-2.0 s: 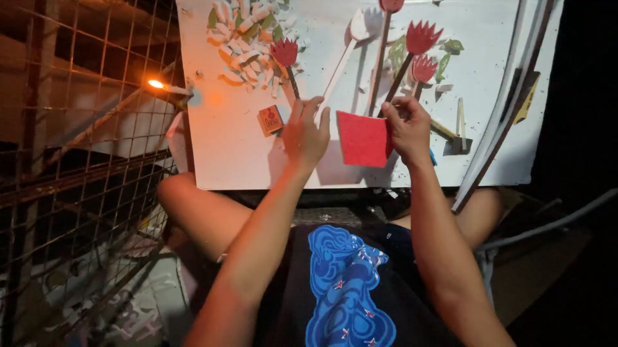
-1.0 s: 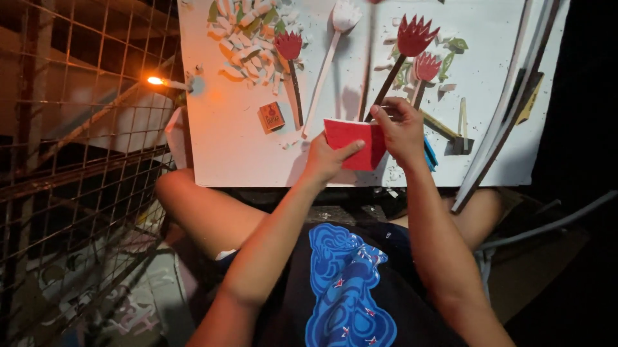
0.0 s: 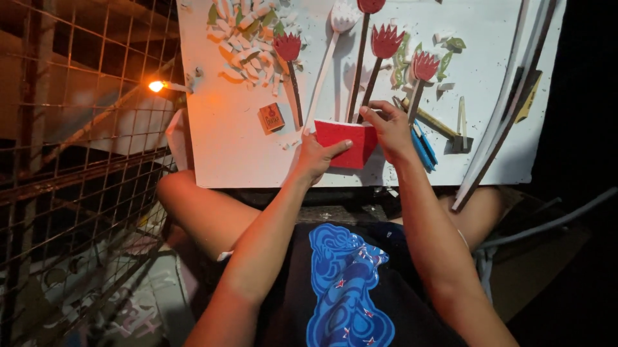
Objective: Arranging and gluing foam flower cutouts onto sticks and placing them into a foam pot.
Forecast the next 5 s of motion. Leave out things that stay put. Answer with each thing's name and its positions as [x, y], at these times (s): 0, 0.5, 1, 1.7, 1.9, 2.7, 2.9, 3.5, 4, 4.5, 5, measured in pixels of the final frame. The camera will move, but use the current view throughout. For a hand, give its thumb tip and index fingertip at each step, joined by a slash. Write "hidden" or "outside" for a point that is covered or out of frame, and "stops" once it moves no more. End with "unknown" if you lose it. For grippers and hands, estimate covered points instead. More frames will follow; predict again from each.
translucent glue stick: [463, 120] [463, 120] [463, 120] [463, 120] [463, 120] [463, 120] [463, 120] [463, 120] [463, 120] [460, 114] [494, 92]
right hand: [362, 109]/[364, 105] [360, 109]/[363, 103] [360, 108]/[363, 104] [357, 110]/[360, 107] [356, 111]/[359, 106] [357, 113]/[359, 108] [370, 110]/[367, 107] [400, 129]/[398, 127] [463, 138]/[466, 132] [456, 122]/[467, 114] [502, 107]/[503, 104]

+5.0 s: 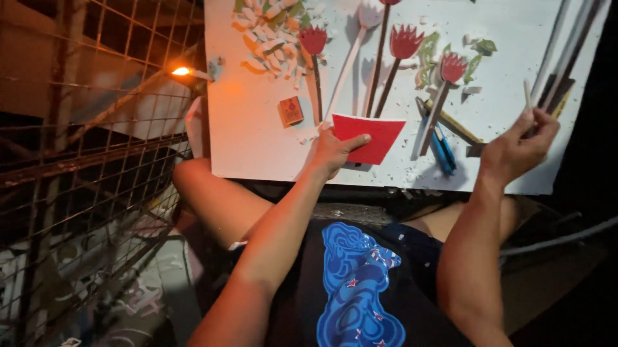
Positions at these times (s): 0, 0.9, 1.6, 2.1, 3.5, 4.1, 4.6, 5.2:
translucent glue stick: [528, 99] [193, 80] [193, 83] [245, 78] [394, 118] [392, 119] [392, 118] [458, 112]
right hand: [532, 115]/[532, 112] [208, 90]/[215, 97] [207, 94]/[211, 94] [274, 95]/[261, 86] [399, 112]/[394, 116] [400, 120]/[392, 118] [398, 111]/[400, 112] [450, 102]/[450, 101]

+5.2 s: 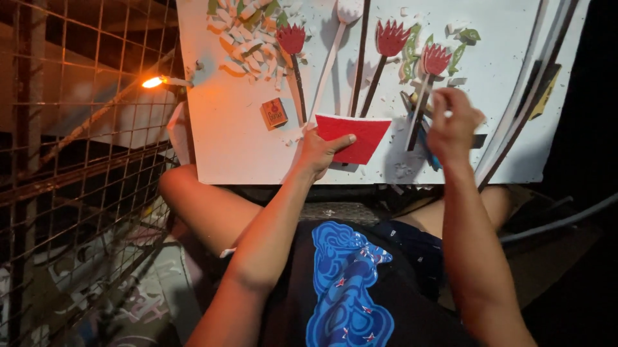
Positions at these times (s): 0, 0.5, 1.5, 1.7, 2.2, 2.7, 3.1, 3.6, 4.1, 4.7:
red foam pot with tall flower: [351, 139] [353, 137] [351, 138] [353, 138] [352, 138] [374, 122] [366, 129] [368, 121] stops
red foam tulip on brown stem: [380, 67] [381, 65] [380, 66] [381, 66] [380, 66] [412, 56] [360, 62] [364, 60] [364, 60] [358, 61]
translucent glue stick: [439, 106] [471, 103] [471, 117] stops
left hand: [352, 138]/[341, 129] [352, 136]/[344, 131] [354, 136]/[341, 126] [355, 137]/[342, 128] [354, 136]/[341, 128] [356, 124]/[325, 99] [362, 131]/[352, 114] [357, 122]/[335, 93] [350, 149]/[357, 124] [349, 154]/[362, 117]
right hand: [434, 95]/[434, 94] [471, 108]/[480, 103] [368, 126]/[368, 115] [369, 125]/[370, 115] [361, 133]/[365, 118] [375, 126]/[393, 108] [357, 146]/[369, 113] [358, 136]/[370, 119] [356, 130]/[366, 115] [365, 133]/[364, 117]

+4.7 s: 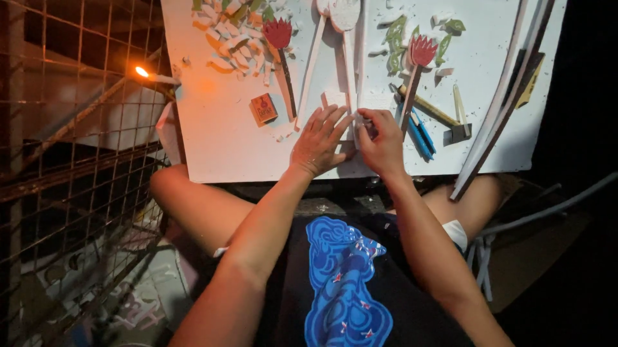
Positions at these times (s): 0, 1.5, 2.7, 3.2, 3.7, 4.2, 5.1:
translucent glue stick: [461, 109] [160, 84] hidden [368, 146] [367, 133] [367, 137] [468, 86]
left hand: [343, 149]/[355, 112] [356, 147]/[353, 113] [332, 125]/[340, 109] [361, 144]/[356, 106] [361, 145]/[359, 107] [359, 146]/[360, 109] [363, 136]/[362, 112]
right hand: [358, 128]/[356, 112] [166, 95]/[171, 106] [300, 122]/[301, 107] [369, 158]/[370, 154] [367, 140]/[364, 137] [367, 147]/[363, 146] [465, 100]/[469, 101]

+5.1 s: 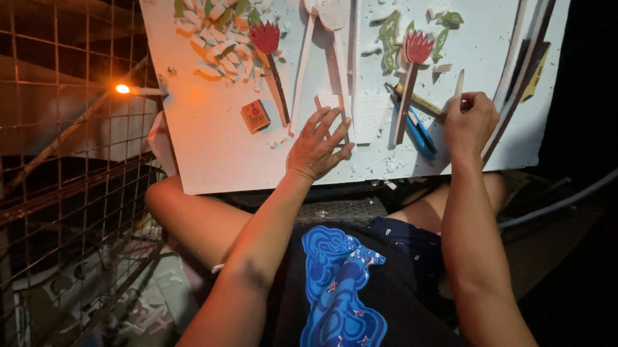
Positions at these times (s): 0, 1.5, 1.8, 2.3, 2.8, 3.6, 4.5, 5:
blue utility knife: [417, 131] [415, 125] [438, 133] [391, 135] [385, 134] [378, 133] [390, 145] [391, 114]
left hand: [353, 143]/[350, 119] [353, 144]/[349, 121] [352, 143]/[348, 120] [351, 144]/[348, 118] [351, 143]/[347, 118] [351, 145]/[348, 118] [351, 147]/[351, 124] [337, 139]/[335, 110]
right hand: [457, 100]/[460, 101] [408, 137]/[421, 117] [433, 156]/[443, 135] [395, 144]/[391, 132] [391, 141]/[387, 131] [389, 138]/[384, 130] [385, 155]/[394, 134] [337, 143]/[351, 117]

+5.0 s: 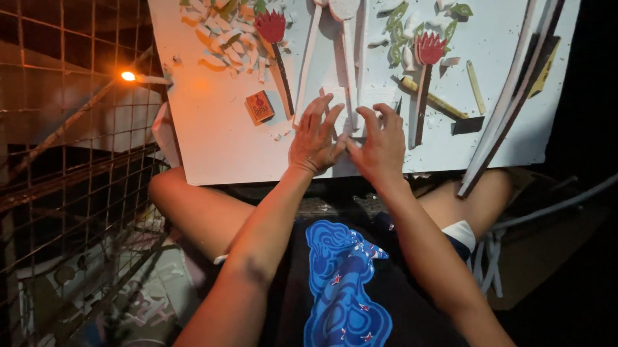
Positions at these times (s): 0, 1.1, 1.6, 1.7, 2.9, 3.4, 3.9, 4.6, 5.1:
red foam pot with tall flower: [356, 110] [373, 108] [365, 102] [368, 95] [380, 105] [377, 104] [360, 111] stops
red foam tulip on brown stem: [349, 50] [409, 36] [380, 30] [368, 26] [406, 35] [400, 33] [381, 38] stops
white-backed foam tulip on long stem: [308, 52] [308, 52] [308, 52] [308, 52] [322, 54] [345, 52] stops
blue utility knife: [399, 109] [387, 181] [388, 175] [389, 177] [385, 177] [387, 180] hidden hidden hidden
left hand: [344, 133]/[342, 103] [345, 134]/[335, 95] [354, 132]/[345, 105] [352, 129]/[344, 104] [313, 98]/[308, 70] [348, 115]/[341, 95] [341, 109]/[340, 107] [323, 94]/[343, 98] [349, 110]/[341, 102]
right hand: [344, 137]/[359, 111] [378, 127]/[382, 105] [393, 96]/[383, 89] [420, 91]/[393, 84] [387, 121]/[392, 107] [384, 115]/[394, 101] [368, 123]/[380, 111] stops

